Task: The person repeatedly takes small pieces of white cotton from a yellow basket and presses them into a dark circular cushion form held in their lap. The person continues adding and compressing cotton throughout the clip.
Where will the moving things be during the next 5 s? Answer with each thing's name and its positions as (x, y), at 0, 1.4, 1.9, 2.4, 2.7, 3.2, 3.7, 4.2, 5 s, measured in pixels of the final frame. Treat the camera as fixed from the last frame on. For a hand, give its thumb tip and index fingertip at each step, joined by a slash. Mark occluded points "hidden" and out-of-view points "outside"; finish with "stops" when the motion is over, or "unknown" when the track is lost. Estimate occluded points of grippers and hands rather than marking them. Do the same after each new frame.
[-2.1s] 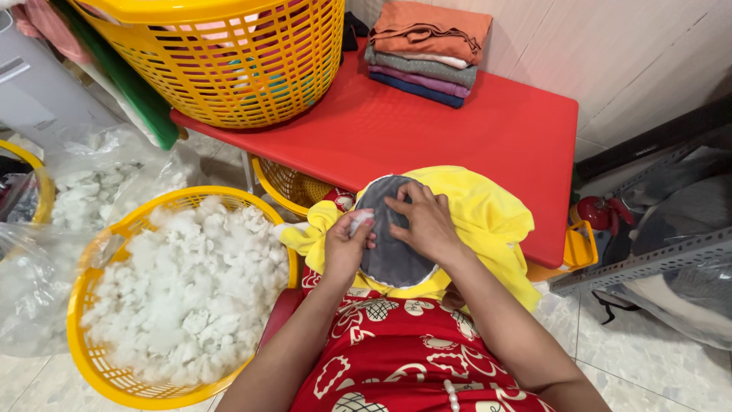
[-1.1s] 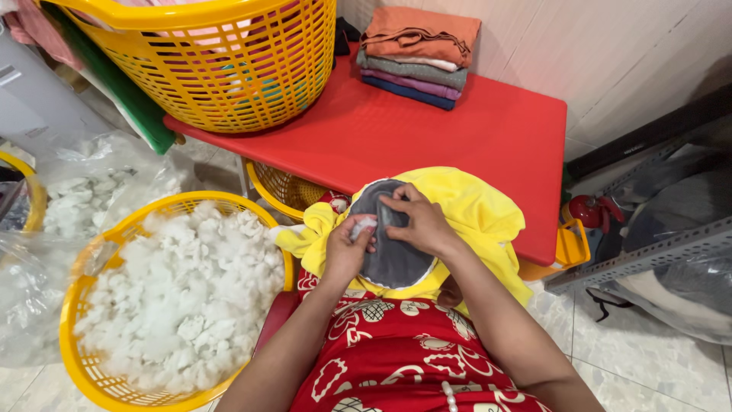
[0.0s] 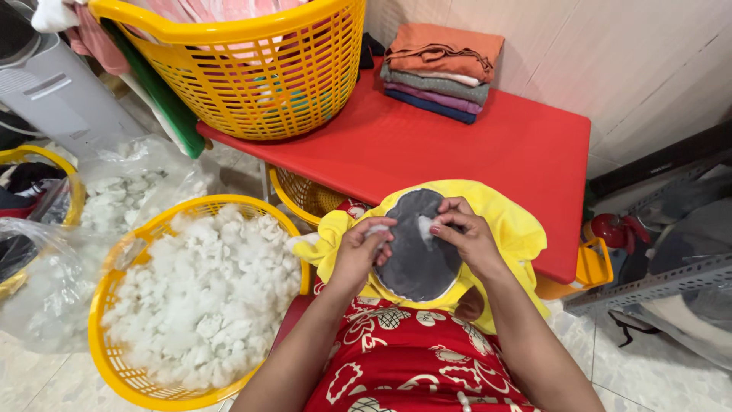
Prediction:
yellow plush cover with dark grey round pad: (427, 245) (418, 232) (410, 225) (414, 226) (420, 232) (430, 241) stops
small white cotton tuft: (376, 233) (219, 253) hidden hidden hidden hidden hidden hidden hidden
left hand: (385, 232)/(395, 222) (224, 253)/(221, 240) (261, 315)/(244, 292) (271, 320)/(249, 304) (272, 276)/(259, 266) (406, 243)/(397, 233) (399, 242)/(401, 231) (397, 241)/(396, 225) (409, 238)/(401, 230)
right hand: (432, 230)/(433, 226) (403, 240)/(398, 215) (408, 231)/(401, 211) (417, 226)/(417, 202) (426, 221)/(421, 208) (406, 254)/(407, 218) (419, 245)/(419, 218) (419, 239)/(416, 217) (414, 244)/(415, 227)

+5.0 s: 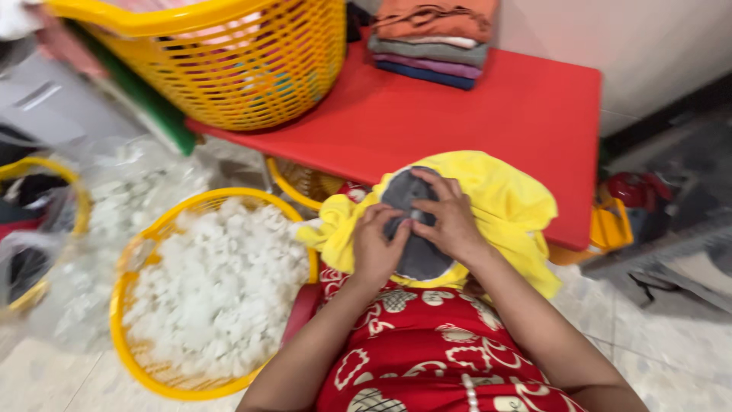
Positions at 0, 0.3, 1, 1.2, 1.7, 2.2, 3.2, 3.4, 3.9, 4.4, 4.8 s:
yellow plush cover with dark grey round pad: (428, 222) (427, 220) (423, 220) (427, 219) (428, 220) (424, 219) (421, 222) (421, 223) (413, 213) (414, 209) (426, 214)
small white cotton tuft: hidden (414, 208) (392, 211) (390, 217) (389, 220) (386, 216) (386, 216) (379, 218) hidden hidden hidden
left hand: (407, 221)/(398, 212) (397, 218)/(392, 218) (391, 211)/(395, 196) (386, 212)/(389, 200) (386, 214)/(389, 203) (397, 215)/(399, 199) (387, 213)/(393, 202) (391, 209)/(399, 196) (239, 279)/(238, 274) (290, 322)/(273, 316) (260, 309)/(257, 294)
right hand: (413, 226)/(412, 208) (421, 216)/(422, 206) (404, 218)/(401, 207) (413, 216)/(405, 196) (411, 213)/(413, 206) (406, 223)/(403, 212) (422, 210)/(421, 202) (393, 224)/(390, 210) (405, 216)/(394, 198) (404, 210)/(394, 195) (429, 203)/(427, 180)

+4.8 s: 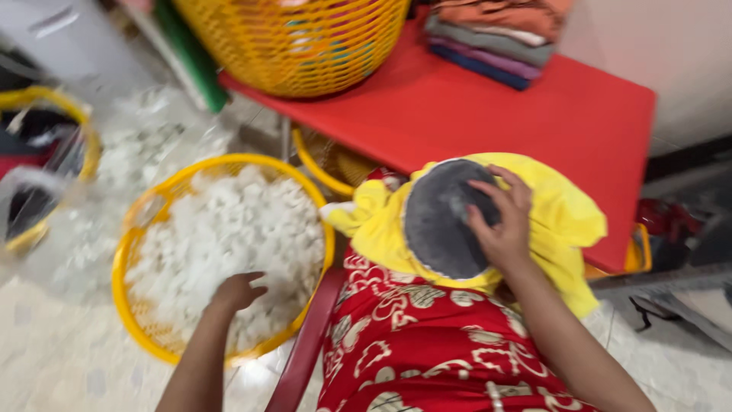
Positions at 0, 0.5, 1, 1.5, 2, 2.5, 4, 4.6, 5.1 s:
small white cotton tuft: hidden hidden hidden hidden (450, 218) (449, 211) (429, 200) (397, 190) hidden
left hand: (268, 288)/(266, 272) (458, 248)/(467, 219) (459, 241)/(457, 215) (462, 235)/(452, 219) (442, 217)/(442, 212) (435, 208)/(436, 207) (421, 202)/(425, 198) (406, 195)/(410, 188) (258, 286)/(252, 277)
right hand: (470, 210)/(474, 186) (474, 219)/(485, 183) (483, 217)/(480, 185) (477, 222)/(477, 188) (468, 223)/(470, 191) (451, 227)/(455, 204) (466, 204)/(466, 194) (422, 224)/(412, 187) (465, 209)/(460, 187)

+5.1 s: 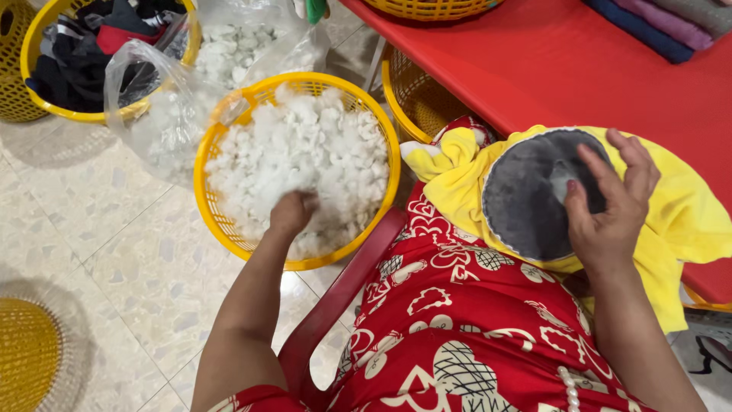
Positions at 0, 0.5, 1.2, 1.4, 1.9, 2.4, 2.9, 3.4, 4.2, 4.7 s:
yellow plush cover with dark grey round pad: (556, 197) (562, 207) (564, 211) (563, 209) (564, 208) (564, 208) (570, 214) stops
small white cotton tuft: hidden hidden hidden hidden (541, 169) (538, 176) (561, 181) (541, 182) (530, 173) (541, 168)
left hand: (318, 205)/(313, 195) (451, 162)/(461, 152) (557, 195)/(553, 188) (542, 176)/(539, 170) (532, 163)/(528, 160) (533, 174)/(532, 171) (537, 181)/(538, 172) (537, 175)/(550, 151) (522, 176)/(534, 152) (527, 168)/(538, 151)
right hand: (574, 186)/(581, 159) (609, 200)/(622, 172) (571, 208)/(593, 175) (569, 205)/(593, 173) (559, 206)/(565, 180) (560, 194)/(563, 185) (586, 184)/(581, 172) (555, 186)/(554, 162) (573, 193)/(572, 185) (533, 187)/(534, 169)

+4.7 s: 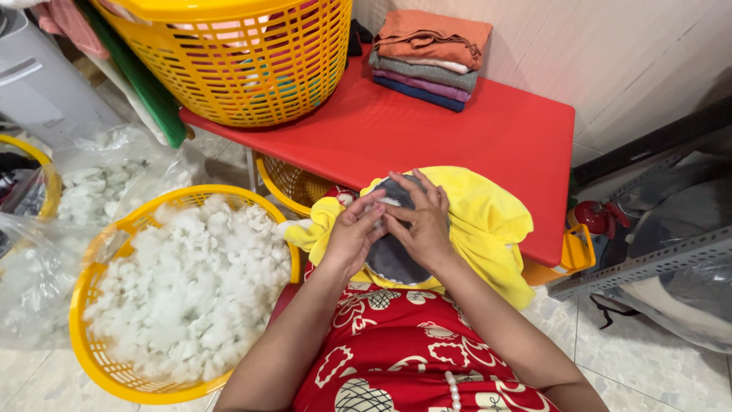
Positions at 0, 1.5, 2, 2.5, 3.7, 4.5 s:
left hand: (379, 208)/(382, 193) (220, 308)/(216, 301) (238, 328)/(224, 316) (238, 330)/(226, 325) (238, 305)/(226, 301) (355, 233)/(347, 208)
right hand: (385, 221)/(379, 208) (412, 220)/(409, 194) (412, 221)/(408, 199) (416, 222)/(408, 202) (424, 220)/(414, 200) (405, 243)/(402, 211)

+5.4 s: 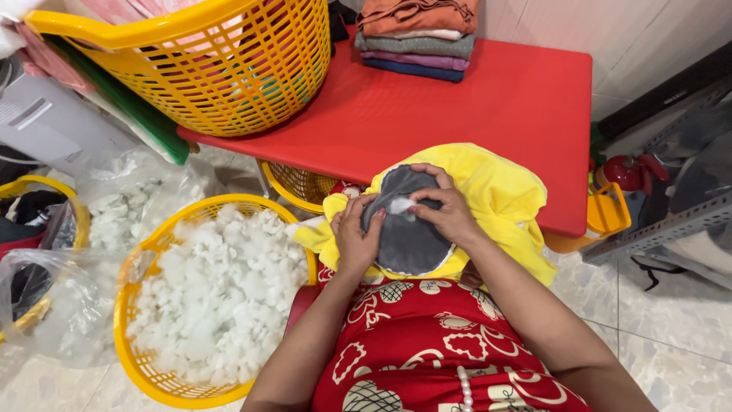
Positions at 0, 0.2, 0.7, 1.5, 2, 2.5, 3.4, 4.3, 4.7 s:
small white cotton tuft: (401, 206) (415, 200) (422, 193) (406, 199) (359, 198) hidden hidden hidden hidden
small white cotton tuft: hidden hidden hidden hidden hidden hidden hidden (411, 218) (406, 204)
left hand: (382, 214)/(377, 198) (381, 213)/(369, 192) (405, 213)/(396, 201) (392, 204)/(391, 199) (363, 200)/(364, 189) (253, 298)/(224, 293) (410, 215)/(399, 182) (407, 237)/(403, 226) (406, 229)/(384, 192)
right hand: (411, 213)/(409, 203) (424, 205)/(421, 197) (428, 199)/(425, 191) (428, 200)/(428, 193) (394, 220)/(387, 200) (404, 211)/(395, 195) (424, 201)/(419, 176) (430, 207)/(417, 185) (415, 219)/(411, 188)

